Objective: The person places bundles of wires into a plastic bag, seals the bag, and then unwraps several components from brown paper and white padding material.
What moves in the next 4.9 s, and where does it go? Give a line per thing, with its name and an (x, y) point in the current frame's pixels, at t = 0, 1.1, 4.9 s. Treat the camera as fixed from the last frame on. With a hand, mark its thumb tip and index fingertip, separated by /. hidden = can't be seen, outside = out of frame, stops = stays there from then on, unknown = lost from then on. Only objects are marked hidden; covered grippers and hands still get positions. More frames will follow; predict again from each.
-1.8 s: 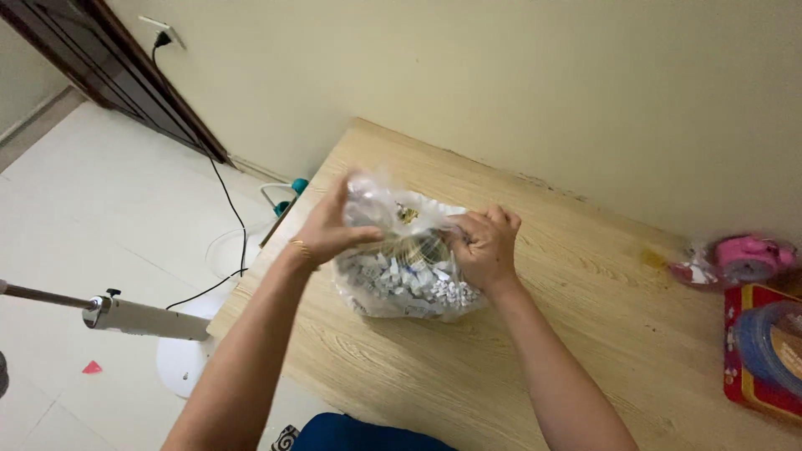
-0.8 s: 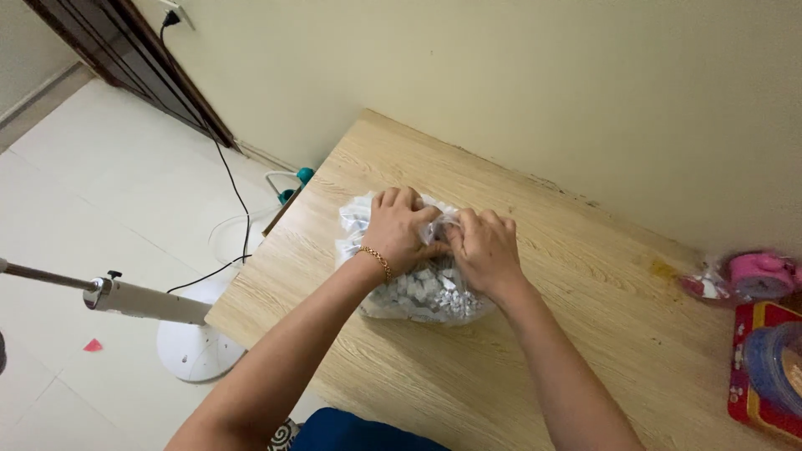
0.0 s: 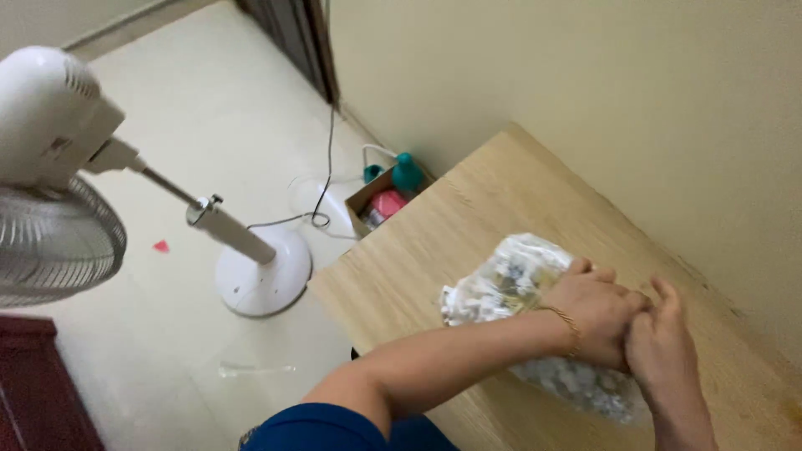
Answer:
clear plastic bag of wire bundles: (533, 319) (254, 169) (328, 261)
pink plastic pouch with barcode: (388, 204) (388, 204) (388, 223)
left hand: (635, 373)/(642, 311) (263, 122)/(254, 117) (378, 228)/(381, 229)
right hand: (646, 313)/(666, 282) (446, 178)/(461, 164) (471, 239)/(473, 222)

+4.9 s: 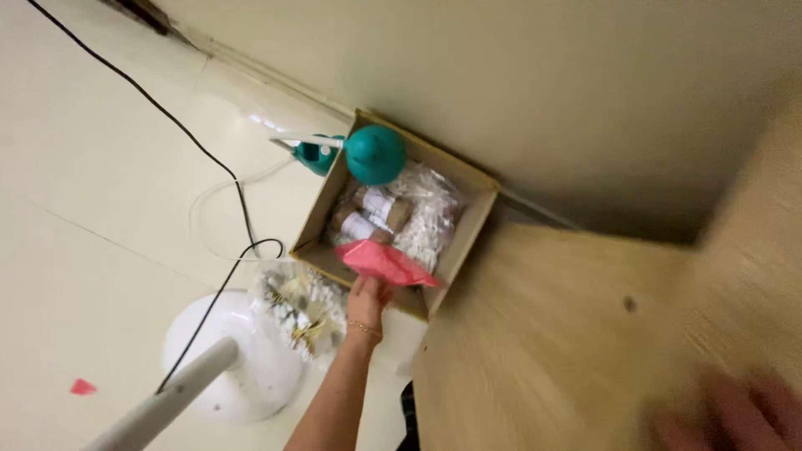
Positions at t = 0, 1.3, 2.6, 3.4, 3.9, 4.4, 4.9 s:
pink plastic pouch with barcode: (386, 263) outside hidden hidden hidden hidden hidden
brown paper package: (381, 205) (381, 205) (381, 205) (414, 232) (403, 223) (366, 292) (354, 308)
brown paper package: (360, 228) (360, 228) (360, 228) (360, 228) (360, 228) (360, 228) (387, 261)
teal gooseneck desk lamp: (361, 154) (361, 154) (405, 189) (380, 174) (365, 180) stops
white printed paper slip: (358, 227) (358, 227) (358, 227) (358, 227) (358, 227) (358, 227) (387, 260)
left hand: (378, 280)/(382, 278) (378, 372)/(375, 348) (371, 183)/(382, 166) (354, 191)/(351, 163) (377, 277)/(372, 283) (371, 314)/(380, 307) (339, 331)/(353, 310)
right hand: (666, 441)/(654, 400) outside (432, 362)/(430, 356) (393, 264)/(404, 239) (414, 234)/(421, 219) (380, 327)/(383, 296) (379, 278)/(405, 251)

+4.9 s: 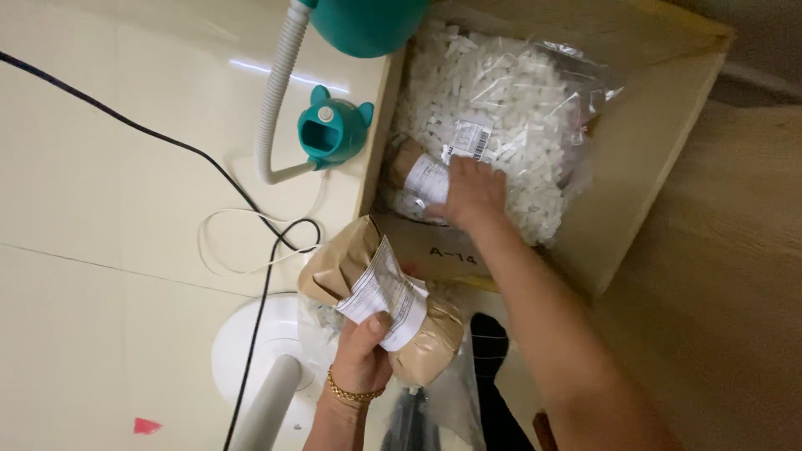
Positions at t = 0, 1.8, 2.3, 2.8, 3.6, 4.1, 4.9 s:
brown paper package: (382, 301) hidden hidden hidden outside outside hidden
brown paper package: (429, 179) hidden outside hidden outside outside hidden
white printed paper slip: (427, 179) hidden outside hidden outside outside hidden
right hand: (425, 203)/(452, 155) (512, 185)/(524, 179) outside unknown

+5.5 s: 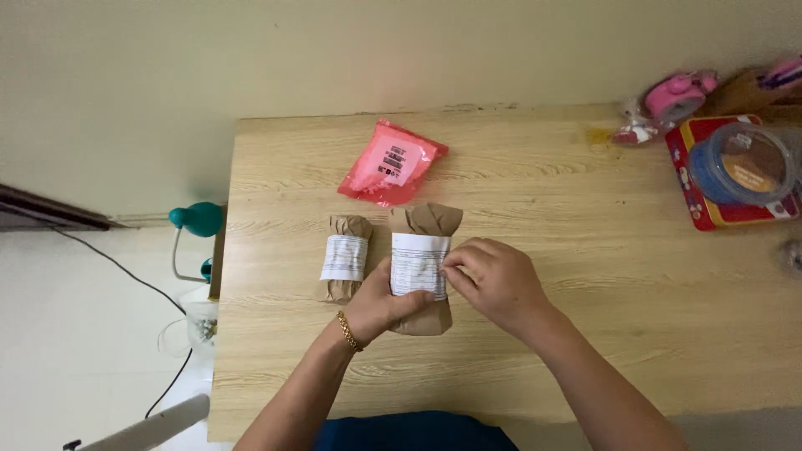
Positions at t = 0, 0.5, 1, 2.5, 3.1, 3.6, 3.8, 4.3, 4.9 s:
brown paper package: (421, 267) (432, 277) (420, 276) (399, 289) (407, 310) (404, 332) (434, 373) (411, 298) (429, 339)
white printed paper slip: (419, 264) (432, 276) (422, 274) (398, 290) (405, 312) (403, 333) (433, 376) (411, 298) (433, 338)
left hand: (427, 293)/(420, 266) (437, 303)/(438, 283) (410, 293)/(433, 290) (370, 306)/(424, 300) (394, 340)/(394, 265) (367, 361)/(407, 302) (404, 400)/(434, 297) (377, 317)/(430, 300) (409, 361)/(425, 310)
right hand: (443, 272)/(451, 265) (455, 282)/(465, 274) (449, 279)/(452, 274) (431, 301)/(438, 301) (467, 245)/(450, 250) (432, 249)/(430, 250) (412, 231)/(410, 233) (448, 285)/(447, 282) (458, 252)/(456, 259)

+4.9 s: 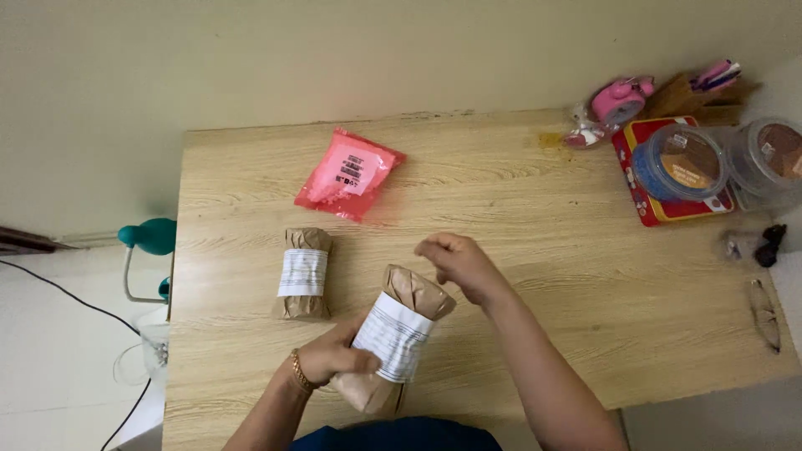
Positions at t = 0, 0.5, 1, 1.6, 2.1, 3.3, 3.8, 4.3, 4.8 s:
brown paper package: (393, 338) (410, 341) (391, 283) (394, 279) (417, 279) (386, 305) (381, 309) (386, 304) (364, 296)
white printed paper slip: (393, 337) (409, 340) (390, 280) (374, 270) (350, 332) (346, 372) stops
left hand: (372, 362)/(389, 309) (392, 368)/(414, 314) (399, 299)/(368, 255) (365, 282)/(371, 282) (340, 336)/(336, 324) (402, 309)/(387, 283) (392, 311)/(377, 292) (394, 313)/(382, 286) (352, 296)/(383, 290)
right hand: (418, 250)/(417, 257) (425, 243)/(427, 249) (537, 183)/(542, 183) (398, 275)/(408, 267) (415, 291)/(425, 265) (401, 279)/(407, 272) (397, 283)/(404, 274) (408, 278)/(413, 271) (400, 275)/(403, 270)

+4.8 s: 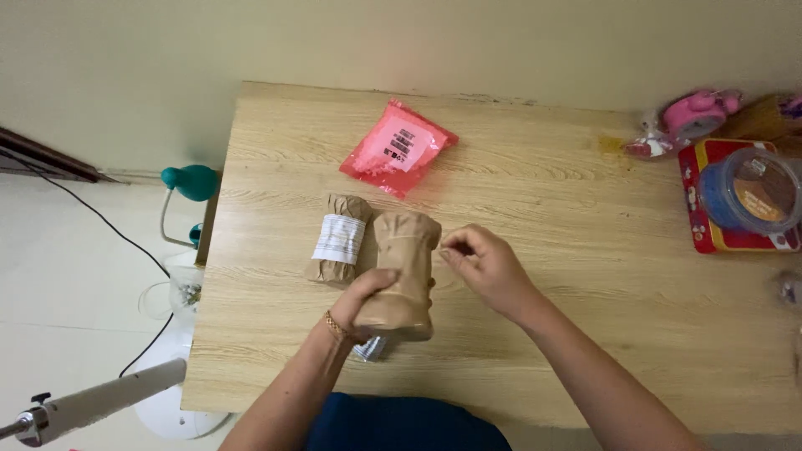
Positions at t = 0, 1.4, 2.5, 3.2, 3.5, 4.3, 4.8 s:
brown paper package: (402, 276) (399, 277) (416, 282) (420, 284) (419, 286) (424, 289) (431, 279)
left hand: (392, 274)/(420, 273) (378, 277)/(415, 277) (417, 257)/(415, 253) (418, 265)/(415, 255) (417, 267)/(414, 259) (419, 268)/(419, 257) (448, 298)/(406, 246)
right hand: (443, 260)/(446, 256) (427, 251)/(433, 247) (446, 250)/(440, 237) (438, 268)/(444, 242) (428, 267)/(432, 260) (437, 262)/(439, 260) (445, 258)/(444, 254)

